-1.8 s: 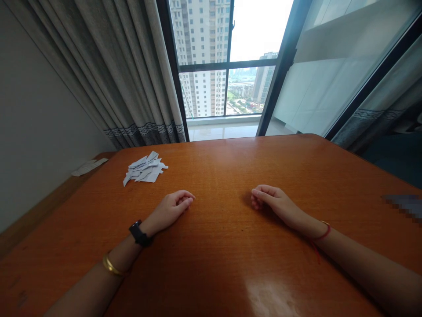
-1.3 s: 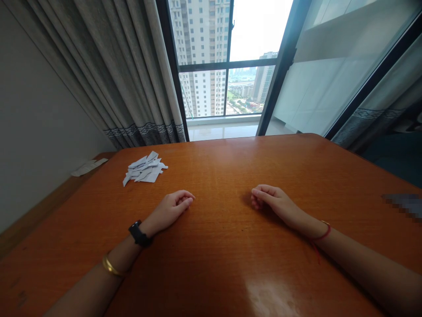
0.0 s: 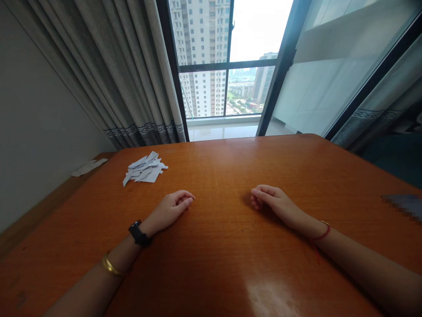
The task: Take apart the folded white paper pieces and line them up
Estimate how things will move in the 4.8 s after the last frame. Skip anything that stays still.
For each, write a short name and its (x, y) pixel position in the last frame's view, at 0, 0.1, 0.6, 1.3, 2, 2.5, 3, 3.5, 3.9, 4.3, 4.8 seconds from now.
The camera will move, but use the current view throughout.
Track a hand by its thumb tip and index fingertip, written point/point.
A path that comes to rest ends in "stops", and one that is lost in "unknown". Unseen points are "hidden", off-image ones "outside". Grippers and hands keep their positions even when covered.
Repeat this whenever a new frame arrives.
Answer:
pile of folded white paper pieces: (146, 169) (146, 169) (146, 169) (146, 169) (146, 169) (153, 165) (215, 193) (209, 190) (219, 189) (221, 192) (218, 180)
left hand: (193, 200)/(194, 200) (193, 199)/(194, 200) (193, 200)/(195, 200) (193, 199)/(194, 201) (190, 195)/(193, 196) (165, 164)/(158, 159) (216, 183)/(212, 166) (178, 168)/(171, 164) (213, 186)/(205, 173) (222, 211)/(213, 179) (216, 194)/(211, 175)
right hand: (252, 191)/(257, 203) (252, 191)/(258, 204) (252, 191)/(257, 203) (252, 191)/(256, 203) (253, 190)/(257, 202) (251, 189)/(257, 202) (216, 210)/(211, 191) (211, 211)/(206, 182) (225, 195)/(219, 183) (235, 195)/(233, 181) (230, 182)/(228, 175)

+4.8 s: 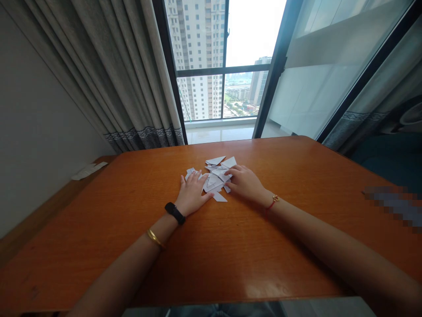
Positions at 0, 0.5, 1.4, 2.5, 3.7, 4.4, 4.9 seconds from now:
pile of folded white paper pieces: (214, 179) (205, 178) stops
stack of pointed folded papers: hidden hidden (198, 185) (208, 192) (181, 189) stops
left hand: (213, 193)/(209, 175) (211, 194)/(210, 185) (198, 185)/(197, 180) (216, 198)/(212, 188) (186, 184)/(191, 180) (188, 183)/(195, 184) (191, 184)/(194, 189)
right hand: (226, 181)/(225, 175) (236, 161)/(235, 164) (222, 163)/(215, 163) (215, 192)/(214, 182) (228, 181)/(231, 185) (226, 180)/(226, 175) (220, 160)/(220, 163)

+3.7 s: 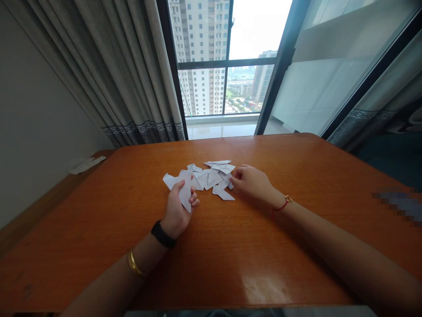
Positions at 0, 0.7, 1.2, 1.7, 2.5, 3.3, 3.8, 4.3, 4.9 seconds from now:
stack of pointed folded papers: (182, 187) (183, 187) (183, 186) (195, 190) (196, 192) (199, 189) (210, 206) (214, 192) (212, 190)
left hand: (187, 181)/(192, 177) (190, 181)/(196, 182) (193, 182)/(196, 187) (199, 187)/(207, 186) (201, 187)/(207, 186) (200, 181)/(213, 179) (226, 226)/(223, 225) (221, 208)/(221, 193) (214, 201)/(212, 191)
right hand: (231, 179)/(234, 183) (229, 178)/(229, 172) (222, 157)/(222, 159) (211, 153)/(213, 151) (241, 148)/(242, 149) (212, 211)/(207, 213) (210, 212)/(210, 203) (214, 198)/(218, 200) (215, 197)/(210, 192)

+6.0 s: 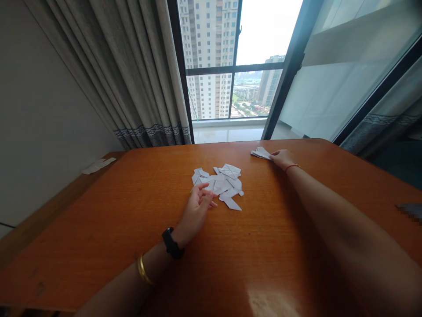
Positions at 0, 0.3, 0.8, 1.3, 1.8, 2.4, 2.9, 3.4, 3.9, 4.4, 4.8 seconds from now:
pile of folded white paper pieces: (219, 184) (219, 184) (219, 184) (219, 184) (219, 184) (219, 184) (219, 184) (219, 184) (218, 192) stops
stack of square folded papers: hidden hidden hidden (233, 176) (204, 205) (198, 193) (204, 194) (206, 196) (196, 191) (189, 188) (183, 187)
left hand: (211, 190)/(209, 186) (211, 192)/(213, 188) (216, 194)/(218, 199) (216, 194)/(216, 197) (209, 189)/(213, 184) (197, 188)/(193, 177) (187, 179)/(206, 177) (207, 189)/(210, 176) (195, 189)/(197, 182) (185, 184)/(188, 180) (181, 182)/(183, 178)
right hand: (269, 156)/(271, 154) (267, 150)/(270, 146) (233, 178)/(236, 169) (233, 183)/(237, 176) (218, 205)/(217, 200) (228, 179)/(232, 181) (216, 190)/(221, 192) (215, 191)/(219, 190) (214, 196)/(217, 185) (234, 187)/(231, 185) (227, 188)/(224, 176)

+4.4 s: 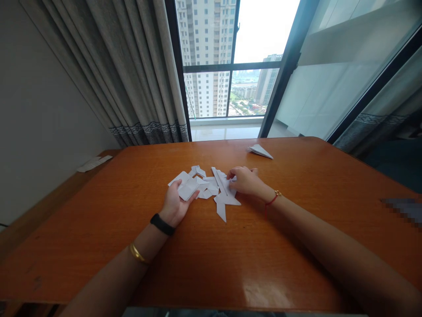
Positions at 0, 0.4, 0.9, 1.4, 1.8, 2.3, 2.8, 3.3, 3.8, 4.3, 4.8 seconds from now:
pile of folded white paper pieces: (214, 188) (213, 188) (219, 179) stops
stack of square folded papers: (185, 185) (180, 183) (183, 184) (182, 184) (210, 197) (212, 192) (212, 186) (211, 189) (213, 183) (199, 200) (210, 212)
left hand: (182, 181)/(185, 177) (178, 179)/(180, 175) (181, 180)/(184, 176) (180, 181)/(182, 177) (199, 181)/(216, 184) (201, 182)/(206, 182) (195, 179)/(202, 177) (210, 186)/(212, 182) (218, 205)/(204, 170) (203, 194)/(207, 180) (206, 198)/(222, 202)
right hand: (230, 184)/(227, 181) (223, 184)/(220, 172) (201, 186)/(203, 179) (216, 168)/(220, 173) (213, 194)/(221, 194) (214, 193)/(218, 200) (221, 182)/(228, 190) (219, 186)/(223, 182) (218, 184)/(221, 189) (207, 209)/(212, 181) (208, 226)/(198, 190)

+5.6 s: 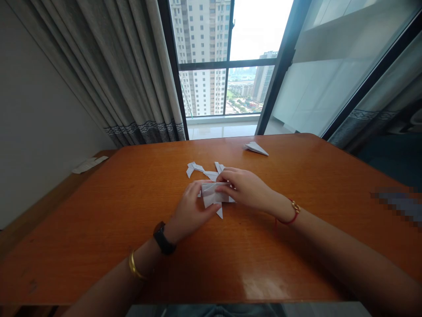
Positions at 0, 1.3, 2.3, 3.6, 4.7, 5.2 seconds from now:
stack of square folded papers: (214, 193) (264, 161) stops
boat-shaped folded paper: (227, 176) (227, 176) hidden (196, 181) (189, 181) (190, 179)
boat-shaped folded paper: (233, 180) (233, 180) hidden (222, 165) (191, 177) (195, 180)
boat-shaped folded paper: (221, 175) (221, 175) (221, 175) (221, 175) (221, 175) (202, 183)
left hand: (218, 204)/(215, 186) (212, 191)/(212, 192) (215, 204)/(218, 201) (195, 182)/(190, 183) (195, 182)/(192, 180) (209, 188)/(208, 180)
right hand: (219, 189)/(219, 188) (265, 159)/(268, 165) unknown

